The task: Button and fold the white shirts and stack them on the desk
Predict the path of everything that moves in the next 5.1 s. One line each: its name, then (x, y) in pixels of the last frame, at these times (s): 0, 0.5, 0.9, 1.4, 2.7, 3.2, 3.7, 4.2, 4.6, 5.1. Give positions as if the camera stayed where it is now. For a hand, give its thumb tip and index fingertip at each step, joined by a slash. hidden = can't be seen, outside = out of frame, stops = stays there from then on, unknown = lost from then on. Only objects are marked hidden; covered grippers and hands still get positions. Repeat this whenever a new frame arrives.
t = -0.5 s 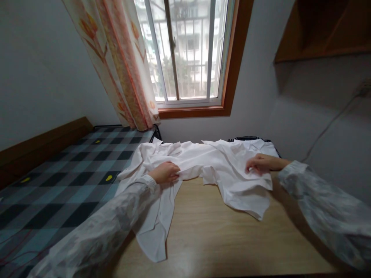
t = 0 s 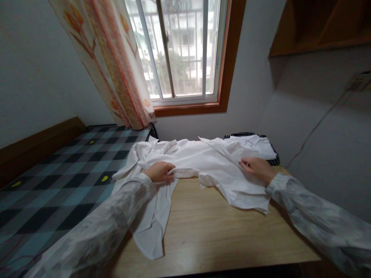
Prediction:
white long-sleeved shirt: (189, 162) (193, 162) (192, 163) (187, 157) (163, 167) (161, 173) (151, 178) (147, 185) (151, 185) (151, 177)
white collared shirt: (256, 146) (256, 146) (256, 146) (256, 146) (256, 146) (256, 146) (256, 146) (256, 146) (256, 146) (249, 146)
left hand: (172, 176)/(170, 176) (171, 174)/(169, 175) (171, 175)/(169, 175) (185, 150)/(186, 156) (169, 139)/(165, 147) (171, 163)/(168, 160) (148, 155)/(145, 155) (139, 173)/(138, 167) (136, 174)/(131, 166) (174, 177)/(174, 167)
right hand: (241, 162)/(247, 166) (291, 146)/(288, 140) (249, 199)/(237, 184) (222, 142)/(220, 145) unknown

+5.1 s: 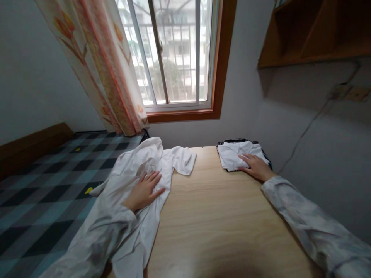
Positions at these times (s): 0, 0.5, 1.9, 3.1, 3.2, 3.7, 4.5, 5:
white long-sleeved shirt: (139, 189) (119, 199) stops
white collared shirt: (239, 155) (215, 169) (173, 176) (157, 174) (180, 175) (166, 175) (186, 180) (203, 177)
left hand: (165, 189)/(165, 177) (166, 178)/(166, 176) (179, 164)/(179, 171) (155, 156)/(155, 162) (155, 157)/(155, 163) (152, 157)/(152, 163) (181, 171)/(175, 174) (178, 178)/(180, 178)
right hand: (239, 167)/(238, 156) (225, 176)/(216, 168) (209, 172)/(210, 170) (229, 149)/(221, 155) unknown

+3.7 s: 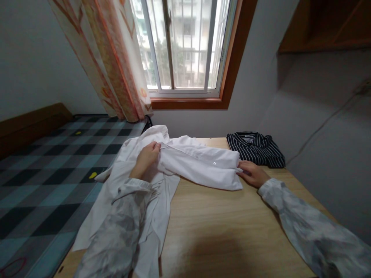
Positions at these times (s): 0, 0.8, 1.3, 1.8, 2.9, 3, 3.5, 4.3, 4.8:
white collared shirt: (200, 165) (224, 176) (238, 176) (239, 176) (240, 177) (240, 177) (239, 177) (242, 175) (242, 175)
left hand: (160, 144)/(160, 150) (190, 161)/(183, 164) (187, 168)/(189, 168) (190, 168)/(191, 171) (193, 166)/(194, 166) (193, 167)/(194, 166) (186, 164)/(188, 169) (199, 172)/(196, 168) (198, 166)/(195, 171)
right hand: (238, 175)/(236, 170) (238, 162)/(239, 162) (189, 172)/(192, 168) (192, 168)/(190, 167) (194, 162)/(194, 164) (195, 162)/(194, 164) (198, 159)/(198, 160) (207, 167)/(208, 169) (200, 172)/(201, 171)

